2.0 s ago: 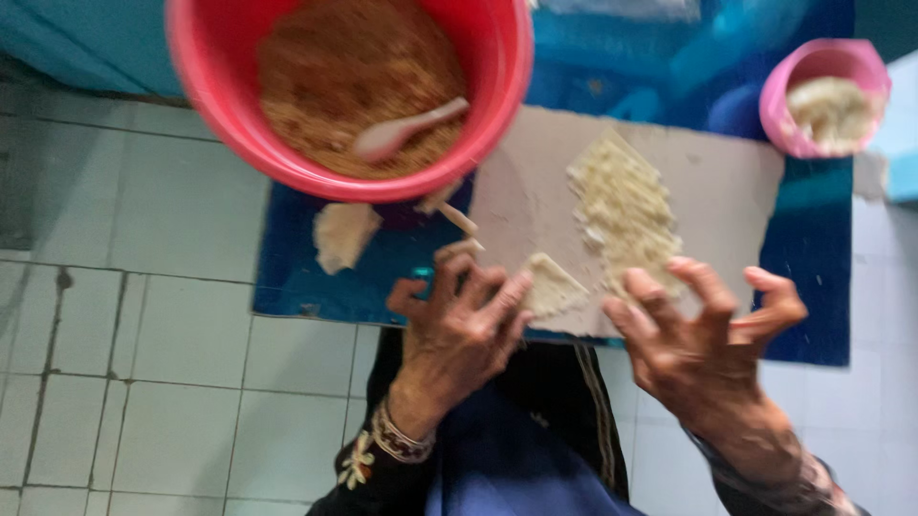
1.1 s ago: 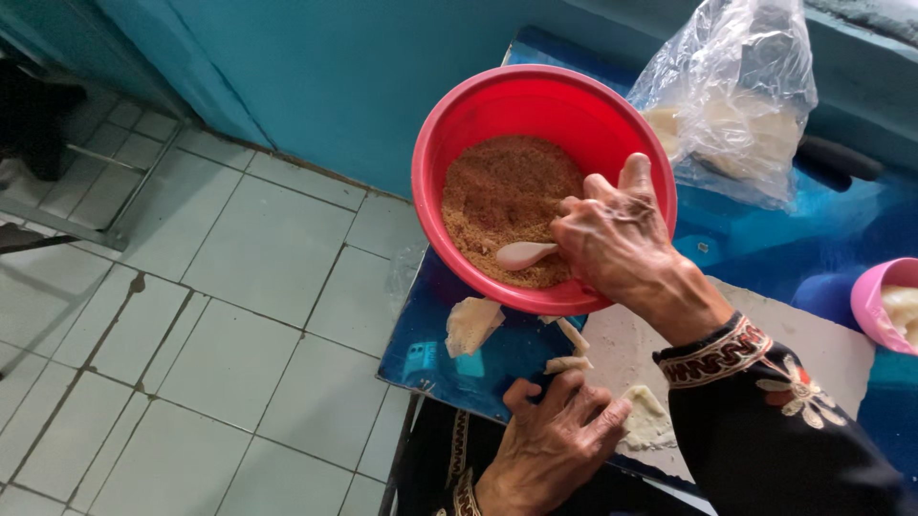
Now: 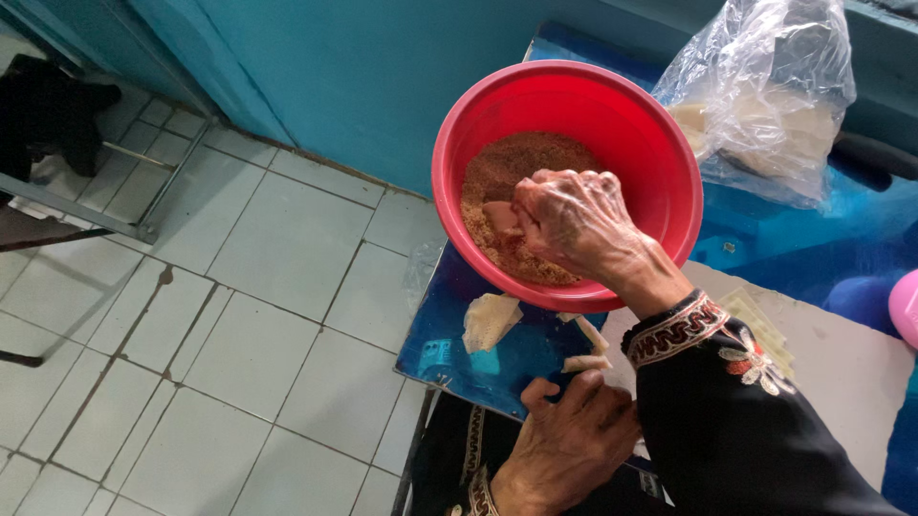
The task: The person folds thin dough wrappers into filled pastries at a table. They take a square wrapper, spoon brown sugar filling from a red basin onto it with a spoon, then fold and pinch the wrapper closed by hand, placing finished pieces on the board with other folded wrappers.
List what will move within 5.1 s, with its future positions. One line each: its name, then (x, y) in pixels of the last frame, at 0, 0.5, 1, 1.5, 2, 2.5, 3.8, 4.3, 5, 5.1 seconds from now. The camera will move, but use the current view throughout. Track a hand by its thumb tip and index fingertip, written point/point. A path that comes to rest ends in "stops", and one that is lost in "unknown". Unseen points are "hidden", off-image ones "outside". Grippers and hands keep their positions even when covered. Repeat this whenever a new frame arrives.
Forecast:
white plastic spoon: (508, 219) (611, 250) (674, 423) (654, 427) (679, 426) (546, 263) stops
left hand: (632, 429)/(637, 417) (630, 433)/(640, 400) (620, 455)/(622, 419) (622, 449)/(623, 427) (621, 446)/(622, 427) (622, 440)/(627, 432) (650, 451)/(663, 425) (646, 456)/(658, 451) (651, 451)/(657, 436) (651, 441)/(659, 427)
right hand: (528, 204)/(535, 211) (649, 253)/(638, 252) (717, 439)/(718, 424) (731, 460)/(720, 441) (753, 465)/(743, 442) (630, 329)/(639, 279) (682, 469)/(688, 448) (668, 462)/(683, 451) (672, 452)/(679, 435) (675, 450)/(677, 431)

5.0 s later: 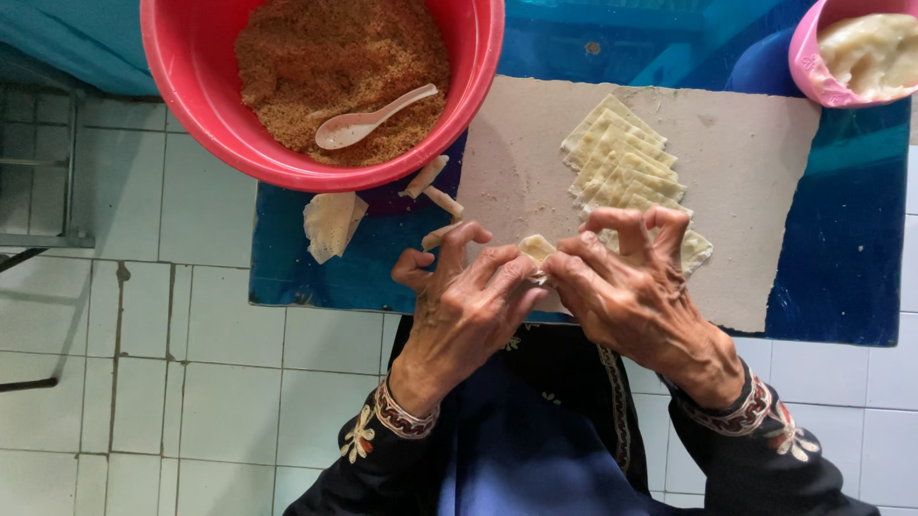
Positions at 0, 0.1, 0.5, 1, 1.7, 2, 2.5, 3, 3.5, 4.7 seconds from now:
thin square dough wrapper: (536, 254) (537, 252) (536, 248) (534, 247) (534, 242) (530, 241) (517, 230) (525, 208) (524, 196) (436, 174)
left hand: (527, 284)/(528, 267) (526, 274)/(529, 258) (524, 267)/(530, 253) (523, 270)/(529, 256) (518, 259)/(530, 238) (514, 250)/(520, 233) (490, 249)/(503, 210) (473, 252)/(504, 185) (468, 252)/(478, 182) (614, 273)/(634, 225)
right hand: (550, 279)/(549, 259) (553, 275)/(548, 256) (546, 265)/(552, 249) (552, 273)/(540, 253) (549, 253)/(540, 243) (555, 251)/(540, 238) (520, 259)/(533, 203) (505, 244)/(529, 148) (528, 205)/(525, 181) (687, 255)/(696, 246)

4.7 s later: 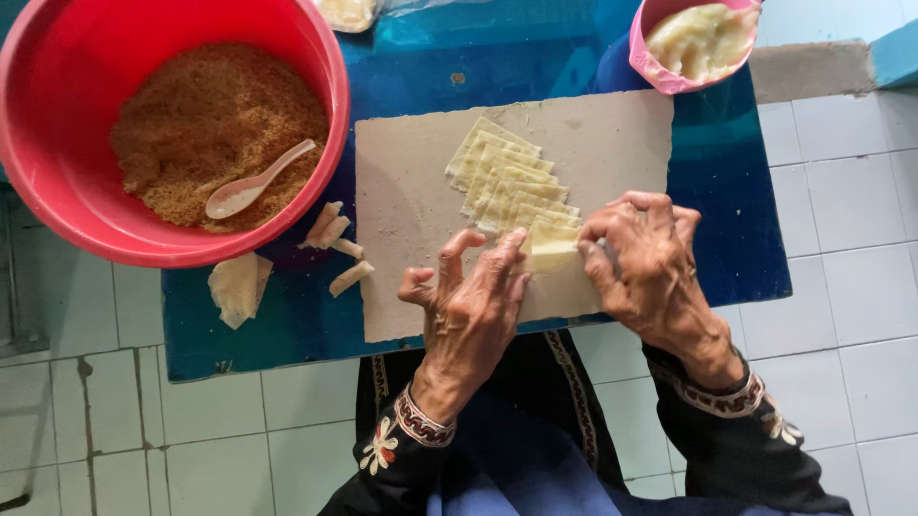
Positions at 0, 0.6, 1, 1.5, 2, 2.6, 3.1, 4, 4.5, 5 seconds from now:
white plastic spoon: (257, 183) (257, 183) (257, 183) (257, 183) (248, 159) (248, 173) (224, 157) (488, 270) (481, 280) (485, 285)
thin square dough wrapper: (554, 247) (592, 139) (437, 274) (455, 285) stops
left hand: (522, 278)/(521, 231) (522, 275)/(514, 220) (405, 298)/(397, 272) (418, 306)/(406, 303) (419, 293)/(404, 286) (417, 293)/(401, 288) (419, 297)/(403, 284) (421, 317)/(407, 295) (423, 314)/(408, 294) (423, 322)/(410, 304)
right hand: (582, 248)/(587, 239) (624, 135)/(620, 135) (460, 292)/(453, 286) (423, 224)/(402, 216) (301, 141)/(300, 130) (269, 146)/(264, 134) (214, 130)/(235, 129) (507, 265)/(500, 252) (503, 290)/(496, 273) (510, 292)/(500, 279)

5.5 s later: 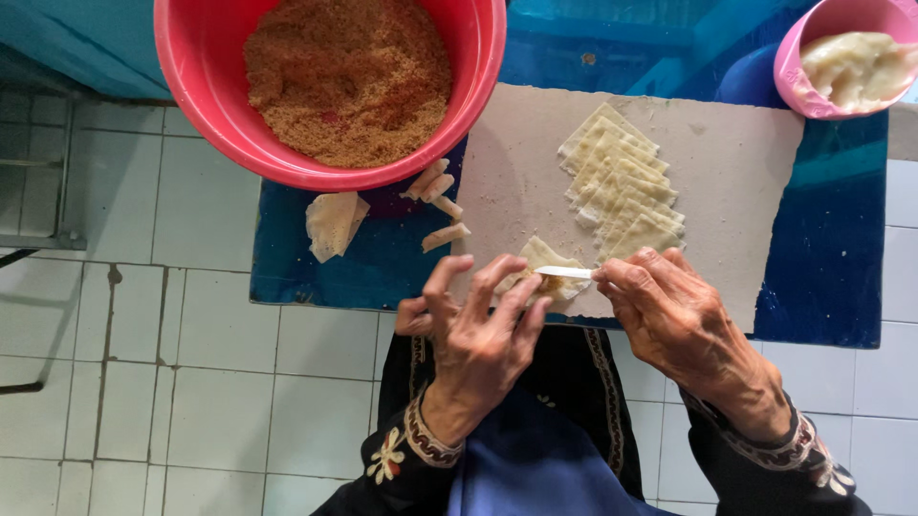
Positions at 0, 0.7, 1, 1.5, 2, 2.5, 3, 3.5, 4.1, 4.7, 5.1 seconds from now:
white plastic spoon: (571, 272) (572, 279) (578, 280) (541, 137) (378, 123) stops
left hand: (536, 302)/(533, 281) (498, 334)/(490, 330) (418, 330)/(412, 323) (437, 344)/(428, 333) (502, 306)/(496, 288) (509, 305)/(509, 293) (528, 298)/(526, 289) (520, 299)/(532, 289) (518, 305)/(534, 287) (531, 305)/(536, 285) (531, 297)/(534, 284)
right hand: (606, 286)/(605, 271) (610, 296)/(607, 279) (615, 300)/(605, 282) (552, 144)/(551, 132) (590, 270)/(585, 252) (580, 287)/(591, 270) (583, 290)/(585, 279) (566, 292)/(561, 276) (550, 315)/(549, 279) (556, 304)/(548, 279) (565, 287)/(550, 277)

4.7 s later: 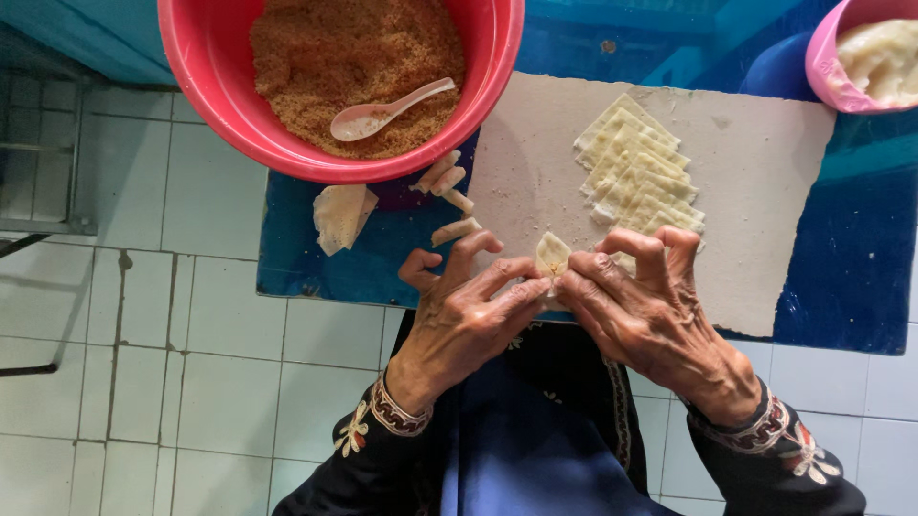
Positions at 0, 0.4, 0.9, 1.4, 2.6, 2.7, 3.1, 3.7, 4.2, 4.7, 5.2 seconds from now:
thin square dough wrapper: (552, 261) (550, 255) (548, 248) (550, 249) (552, 239) (555, 240) (533, 213) hidden hidden hidden hidden
left hand: (542, 302)/(548, 283) (542, 294)/(546, 281) (534, 271)/(545, 258) (540, 270)/(543, 256) (515, 269)/(535, 239) (521, 261)/(531, 234) (494, 249)/(498, 208) (423, 212)/(405, 205) (551, 283)/(554, 255) (599, 252)/(644, 199) (603, 252)/(636, 190)
right hand: (568, 302)/(561, 277) (577, 285)/(563, 275) (564, 267)/(564, 246) (566, 268)/(557, 252) (575, 256)/(561, 241) (574, 268)/(560, 247) (535, 240)/(550, 192) (459, 238)/(461, 192) (660, 271)/(663, 256) (639, 259)/(645, 249) (634, 275)/(646, 258)

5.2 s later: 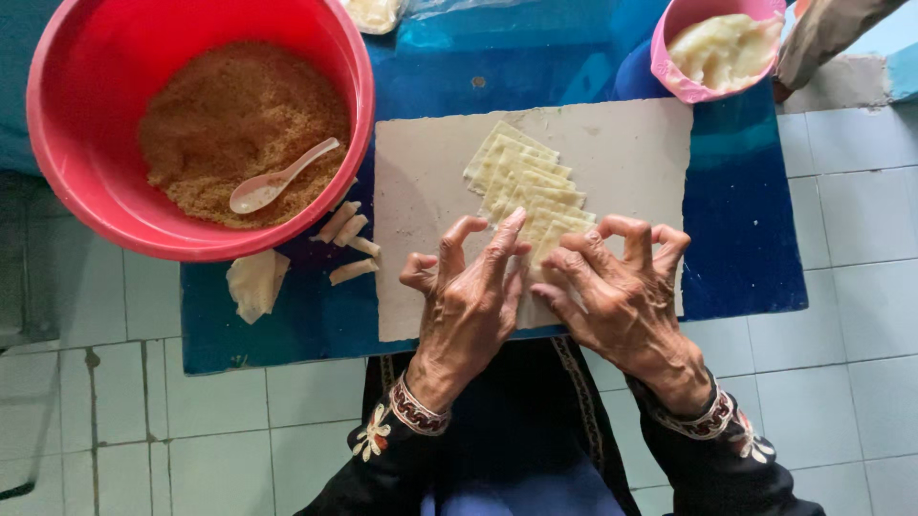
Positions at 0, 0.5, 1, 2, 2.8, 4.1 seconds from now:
white plastic spoon: (281, 178) (281, 178) (281, 178) (281, 178) (289, 159) (493, 262)
thin square dough wrapper: (552, 248) (548, 248) (620, 217) (471, 287) (478, 281) (478, 281)
left hand: (515, 268)/(519, 208) (519, 274)/(517, 212) (517, 273)/(517, 211) (442, 328)/(432, 301) (443, 298)/(426, 267) (440, 316)/(429, 298)
right hand: (548, 284)/(553, 266) (543, 272)/(552, 262) (643, 197)/(643, 194) (494, 320)/(482, 299) (333, 147)/(339, 142) (550, 254)/(530, 245)

